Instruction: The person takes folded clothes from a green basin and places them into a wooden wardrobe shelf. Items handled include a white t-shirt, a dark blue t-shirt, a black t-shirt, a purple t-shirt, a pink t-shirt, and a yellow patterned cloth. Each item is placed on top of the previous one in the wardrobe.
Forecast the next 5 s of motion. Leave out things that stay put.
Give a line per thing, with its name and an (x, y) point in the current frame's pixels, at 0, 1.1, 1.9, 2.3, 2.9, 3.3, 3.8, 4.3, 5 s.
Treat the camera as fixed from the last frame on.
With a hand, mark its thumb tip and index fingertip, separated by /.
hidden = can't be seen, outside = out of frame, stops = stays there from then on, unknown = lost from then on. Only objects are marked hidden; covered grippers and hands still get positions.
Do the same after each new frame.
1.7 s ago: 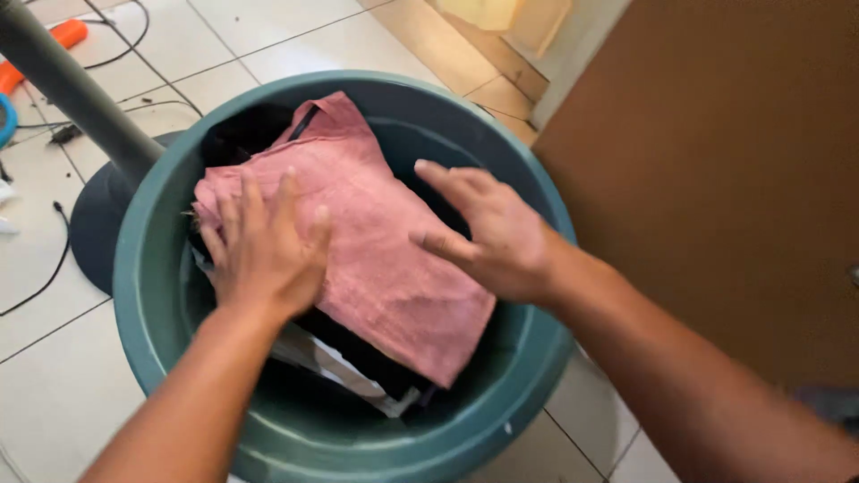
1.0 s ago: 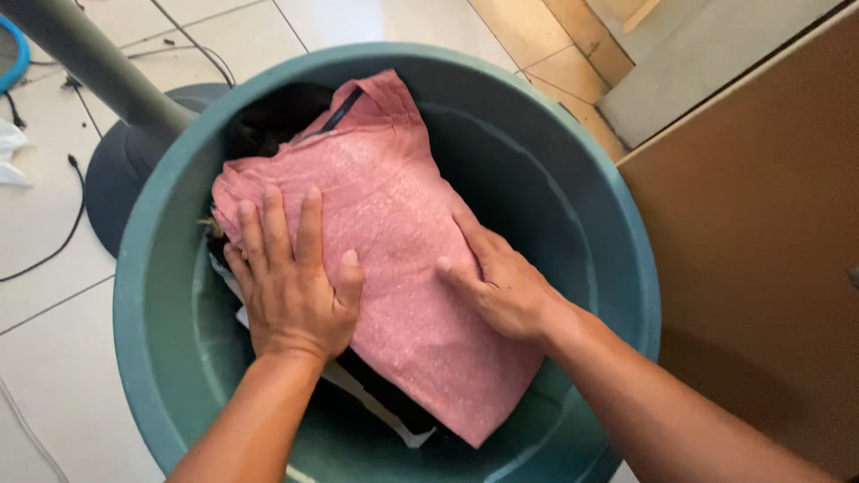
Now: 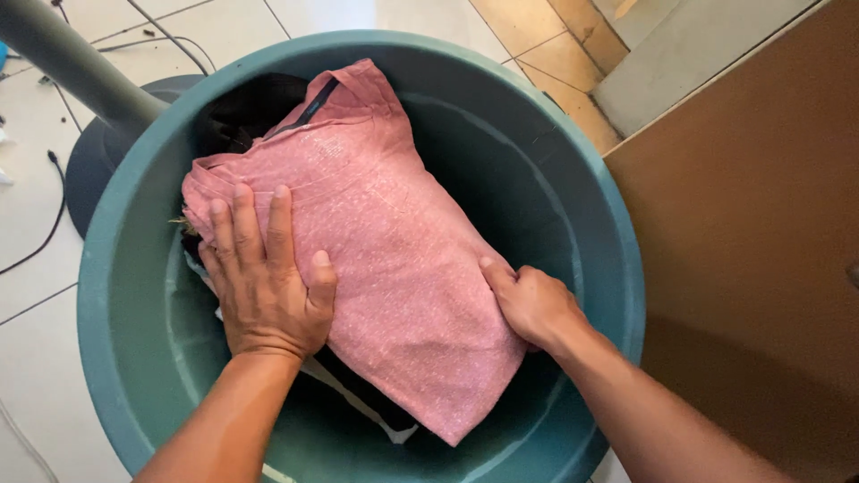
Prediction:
pink t-shirt: (383, 255) (393, 256) (485, 323) (594, 317) hidden hidden hidden hidden hidden
left hand: (324, 258)/(280, 191) (318, 256)/(275, 190) (431, 186)/(439, 185) (422, 90)/(434, 116) unknown
right hand: (490, 262)/(515, 290) (505, 267)/(498, 269) (654, 331)/(611, 283) (783, 369)/(755, 321) outside unknown

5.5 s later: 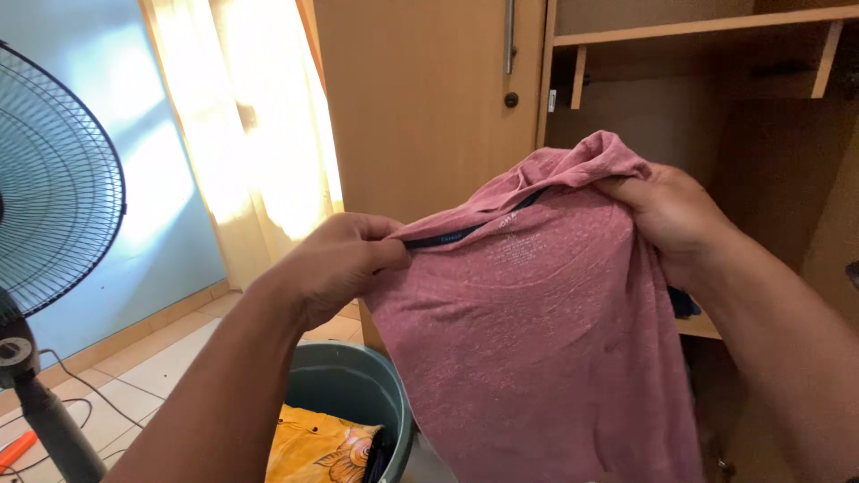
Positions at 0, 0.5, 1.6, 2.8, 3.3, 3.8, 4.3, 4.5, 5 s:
pink t-shirt: (537, 329) (544, 302) (537, 223) (659, 213) (634, 276) (634, 277) (641, 231) (640, 226) (626, 250)
left hand: (406, 257)/(421, 256) (439, 168)/(443, 193) (460, 28)/(430, 105) (591, 158)/(592, 152) (589, 204)/(588, 202) (591, 222)/(571, 233) (590, 175)/(585, 192) (588, 167)/(583, 185) (580, 190)/(572, 196)
right hand: (603, 180)/(583, 185) (648, 175)/(625, 180) (681, 81)/(663, 84) (778, 146)/(758, 136) (672, 226)/(670, 226) (677, 258)/(670, 263) (685, 188)/(682, 190) (682, 183)/(671, 192) (673, 197)/(668, 206)

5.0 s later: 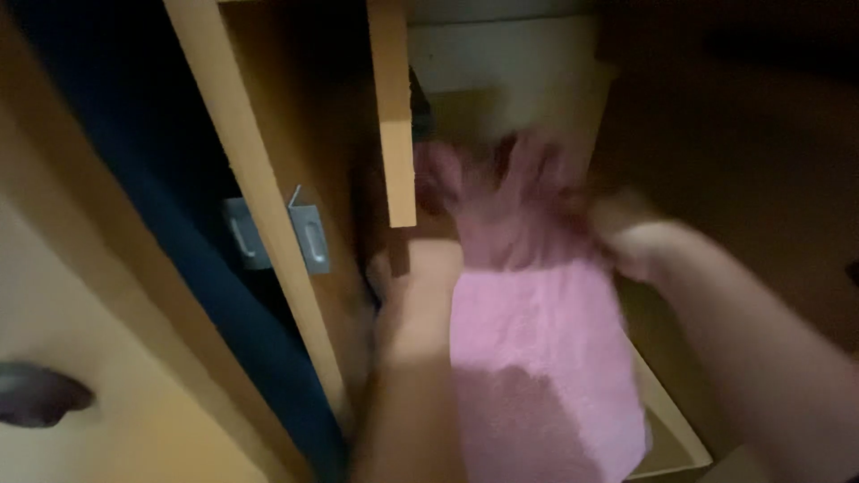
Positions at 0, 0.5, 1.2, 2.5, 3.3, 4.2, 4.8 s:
pink t-shirt: (523, 315) (517, 337) (532, 364) (521, 348) (516, 328) (518, 369) (534, 426)
left hand: (437, 227)/(426, 228) (444, 293)/(398, 295) (448, 365)/(392, 327) (445, 267)/(427, 259) (489, 238)/(473, 246) (485, 369)/(437, 321) outside/(426, 452)
right hand: (578, 205)/(567, 209) (571, 310)/(569, 319) (614, 394)/(600, 380) (550, 249)/(546, 263) (536, 251)/(552, 221) (555, 347)/(562, 289) (603, 473)/(612, 368)

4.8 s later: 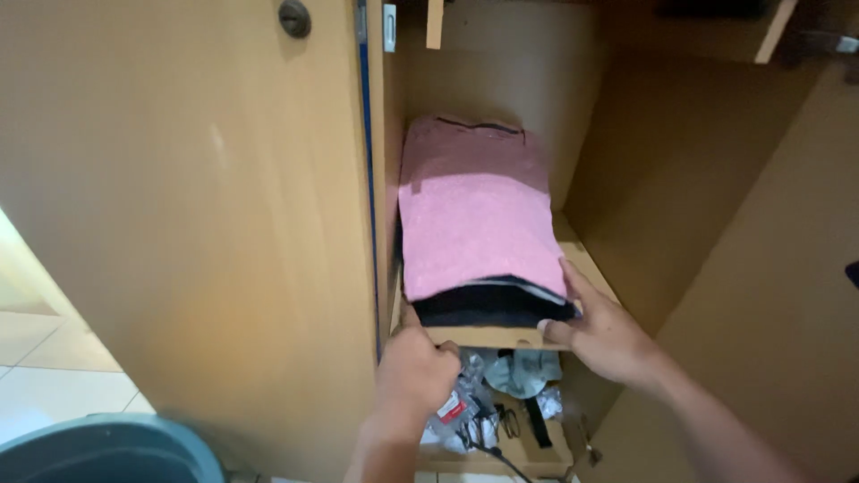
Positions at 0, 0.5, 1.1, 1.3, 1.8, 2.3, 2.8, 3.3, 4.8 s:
pink t-shirt: (476, 212) (476, 212) (478, 193) (476, 194) (474, 175) (474, 167) (471, 186) (473, 199) (486, 203)
left hand: (443, 347)/(410, 314) (472, 312)/(444, 255) (465, 293)/(480, 209) (457, 267)/(476, 209) (464, 235)/(463, 204) (477, 215)/(463, 195) (490, 259)/(470, 205) (450, 291)/(464, 212) (381, 280)/(408, 246)
right hand: (548, 328)/(565, 258) (549, 315)/(573, 227) (514, 300)/(525, 218) (525, 285)/(522, 218) (518, 240)/(519, 208) (523, 213)/(517, 210) (502, 266)/(513, 209) (525, 303)/(525, 224) (689, 283)/(690, 204)

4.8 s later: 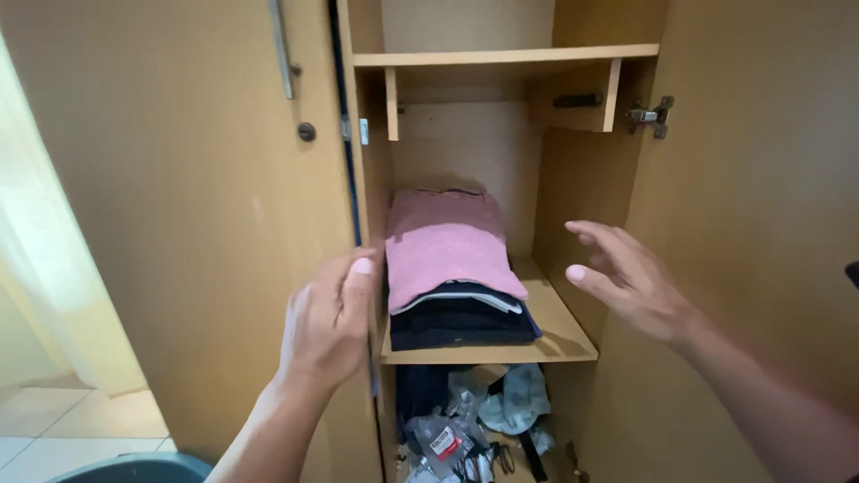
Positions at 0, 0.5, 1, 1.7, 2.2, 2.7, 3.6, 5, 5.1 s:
left hand: (363, 266)/(381, 255) (336, 246)/(368, 224) (341, 233)/(373, 196) (225, 273)/(267, 208) outside outside outside outside outside
right hand: (569, 274)/(569, 226) (606, 266)/(599, 204) (624, 255)/(614, 184) (544, 279)/(535, 203) (289, 352)/(282, 264) outside/(52, 467) outside outside outside

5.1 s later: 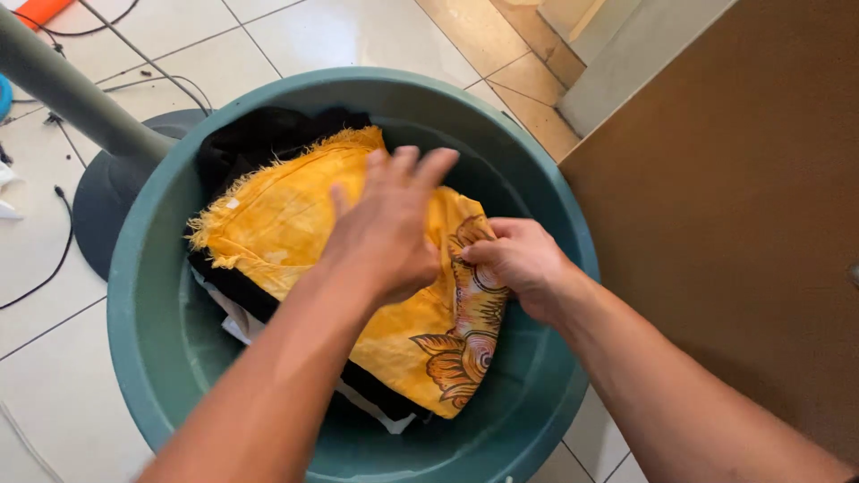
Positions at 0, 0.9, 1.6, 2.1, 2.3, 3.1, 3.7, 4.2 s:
yellow patterned cloth: (369, 262) (359, 262) (358, 274) (396, 197) (461, 178) hidden hidden hidden
left hand: (417, 242)/(441, 160) (301, 146)/(316, 150) (351, 199)/(368, 155) (325, 136)/(319, 161) (412, 155)/(371, 147) unknown
right hand: (468, 253)/(461, 248) (488, 260)/(474, 250) (372, 196)/(371, 194) (453, 116)/(441, 110) (630, 70)/(602, 51) unknown

